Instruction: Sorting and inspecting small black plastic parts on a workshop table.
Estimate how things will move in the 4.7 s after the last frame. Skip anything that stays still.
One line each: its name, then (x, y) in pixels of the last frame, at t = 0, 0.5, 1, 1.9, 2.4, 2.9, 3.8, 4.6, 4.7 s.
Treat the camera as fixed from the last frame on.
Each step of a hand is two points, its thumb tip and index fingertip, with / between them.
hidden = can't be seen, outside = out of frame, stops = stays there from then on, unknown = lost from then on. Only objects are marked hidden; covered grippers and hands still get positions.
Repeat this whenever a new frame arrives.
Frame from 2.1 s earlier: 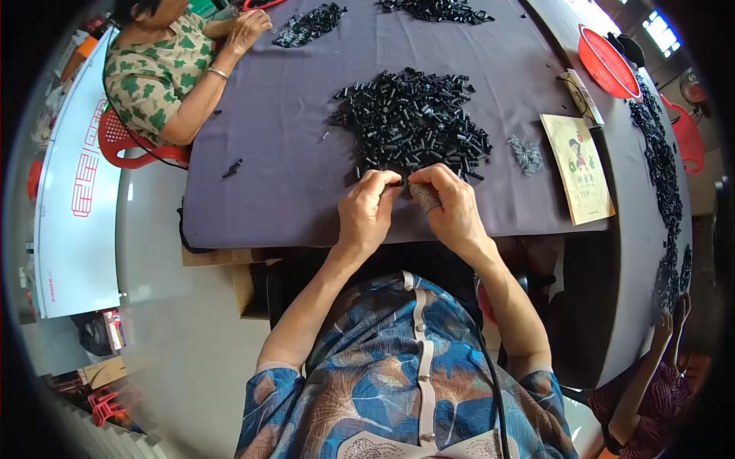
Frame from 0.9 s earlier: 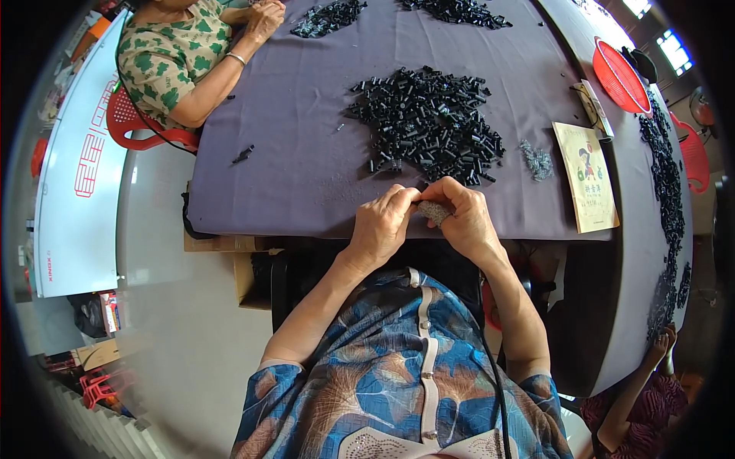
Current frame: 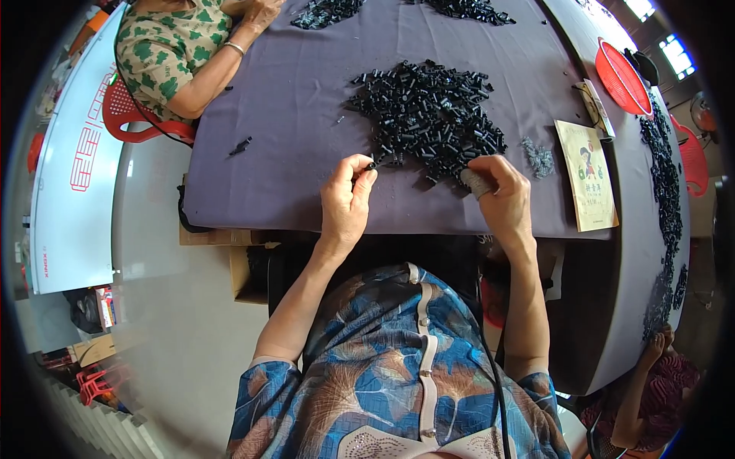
small black plastic tube: (372, 166) (380, 171) (384, 173) (386, 173) (387, 175) (388, 174) (407, 185) (416, 190) (416, 191)
left hand: (371, 171)/(369, 164) (379, 177)/(377, 167) (383, 177)/(379, 168) (386, 178)/(383, 169) (388, 179)/(384, 169) (389, 179)/(385, 169) (405, 192)/(406, 179) (411, 195)/(413, 186) (409, 195)/(413, 187)
right hand: (471, 177)/(474, 165) (453, 185)/(450, 175) (457, 187)/(447, 175) (438, 178)/(433, 167) (438, 176)/(428, 165) (439, 176)/(427, 167) (437, 203)/(428, 183) (435, 207)/(425, 189) (431, 204)/(424, 190)

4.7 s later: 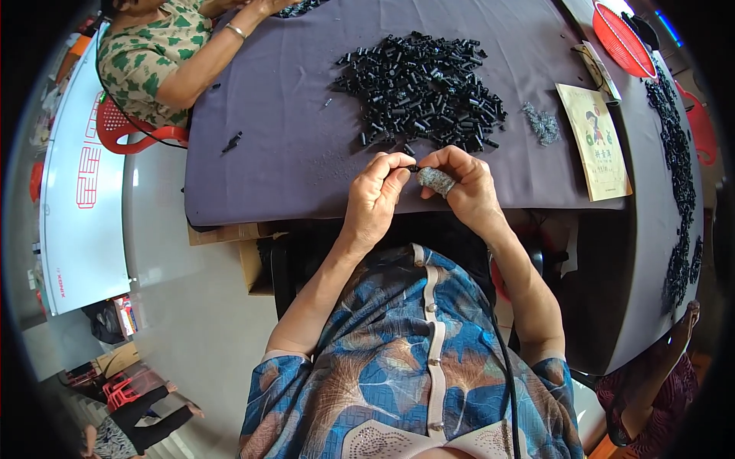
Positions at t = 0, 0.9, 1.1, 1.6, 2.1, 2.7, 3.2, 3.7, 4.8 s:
small black plastic tube: (412, 168) (410, 168) (410, 169) (418, 180) (415, 182) (414, 184) hidden hidden hidden
left hand: (406, 172)/(410, 164) (404, 165)/(414, 161) (403, 162)/(410, 155) (413, 171)/(409, 147) (409, 175)/(406, 155) (408, 178)/(406, 156) (379, 157)/(395, 151) (272, 240)/(278, 244) (243, 258)/(240, 245)
right hand: (430, 180)/(421, 166) (422, 183)/(420, 167) (417, 183)/(421, 169) (409, 197)/(409, 170) (413, 194)/(409, 173) (412, 196)/(407, 177) (418, 184)/(421, 162) (442, 176)/(436, 166) (434, 187)/(421, 173)

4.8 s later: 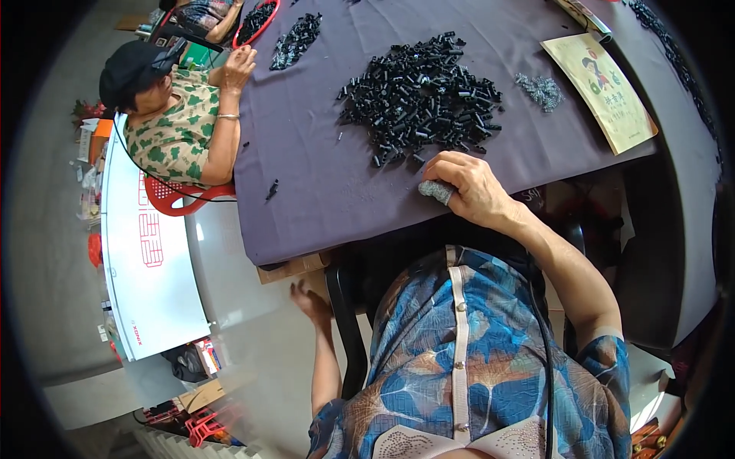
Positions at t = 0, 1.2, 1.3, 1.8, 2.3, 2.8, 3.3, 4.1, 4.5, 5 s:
small black plastic tube: hidden hidden hidden hidden hidden hidden (419, 142) (431, 149) (433, 158) (430, 159)
left hand: (308, 289)/(303, 278) (411, 166)/(417, 149) (411, 166)/(419, 146) (414, 164)/(419, 156) (418, 164)/(427, 155) (418, 158)/(422, 148) (413, 142)/(412, 137) (428, 152)/(430, 138) (426, 158)/(429, 147) (422, 155)/(428, 144)
right hand: (450, 187)/(433, 178) (442, 195)/(425, 183) (442, 196)/(425, 183) (454, 154)/(452, 142) (532, 85)/(522, 76) (523, 76)/(509, 67) (477, 102)/(470, 94) (458, 174)/(439, 158) (461, 166)/(442, 151) (454, 173)/(439, 156)

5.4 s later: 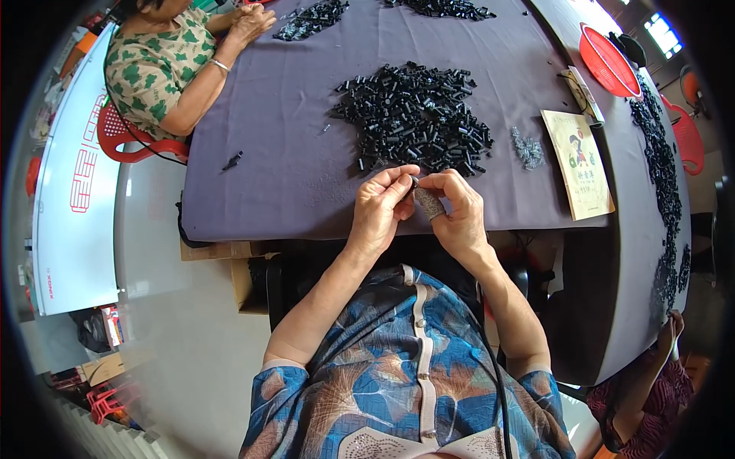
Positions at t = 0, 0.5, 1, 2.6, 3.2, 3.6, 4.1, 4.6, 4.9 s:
small black plastic tube: (413, 180) (417, 185) (351, 168) (362, 169) (410, 179) stops
left hand: (406, 174)/(417, 169) (412, 179)/(423, 174) (338, 163)/(346, 156) (351, 164)/(357, 157) (399, 173)/(406, 166) (400, 175)/(404, 169) (399, 177)/(405, 170) (408, 181)/(411, 174) (406, 182)/(408, 171)
right hand: (430, 201)/(426, 183) (430, 201)/(427, 182) (434, 186)/(430, 170) (411, 171)/(409, 165) (431, 192)/(419, 171) (428, 193)/(429, 180) (418, 198)/(421, 189) stops

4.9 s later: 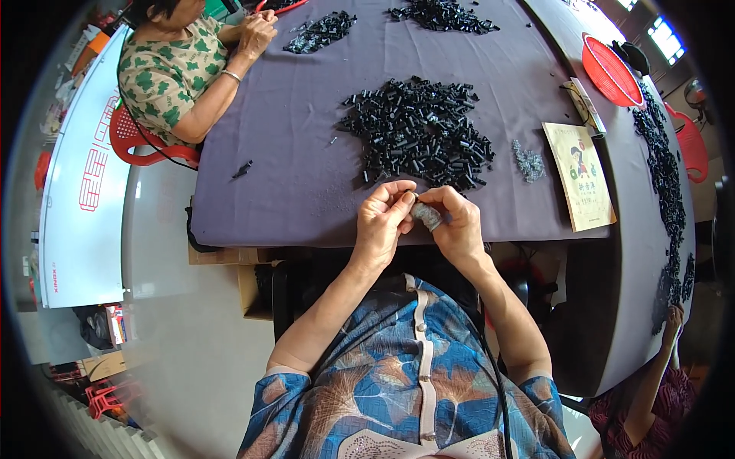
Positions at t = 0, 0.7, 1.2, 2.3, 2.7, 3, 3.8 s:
small black plastic tube: (415, 196) (412, 206) (416, 213) hidden hidden hidden hidden
left hand: (410, 193)/(412, 182) (406, 201)/(406, 191) (408, 207)/(407, 193) (390, 188)/(402, 180) (391, 150)/(400, 147) (423, 155)/(415, 149) (394, 183)/(388, 176)
right hand: (426, 212)/(425, 196) (412, 223)/(415, 195) (411, 228)/(409, 203) (418, 216)/(423, 196) (424, 202)/(434, 197) stops

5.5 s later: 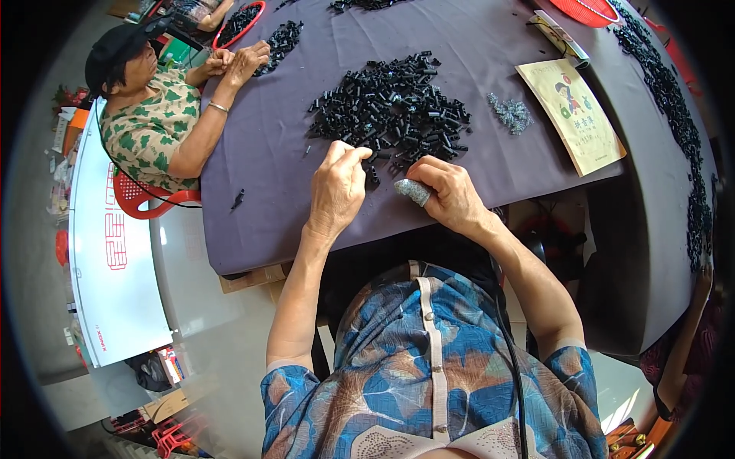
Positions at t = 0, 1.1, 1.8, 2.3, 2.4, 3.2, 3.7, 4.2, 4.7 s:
small black plastic tube: hidden hidden hidden (395, 166) (400, 167) (409, 178) (408, 176) stops
left hand: (359, 159)/(365, 154) (388, 153)/(378, 152) (382, 149)/(375, 142) (393, 171)/(396, 168) (400, 173)/(402, 169) (400, 172)/(410, 175) stops

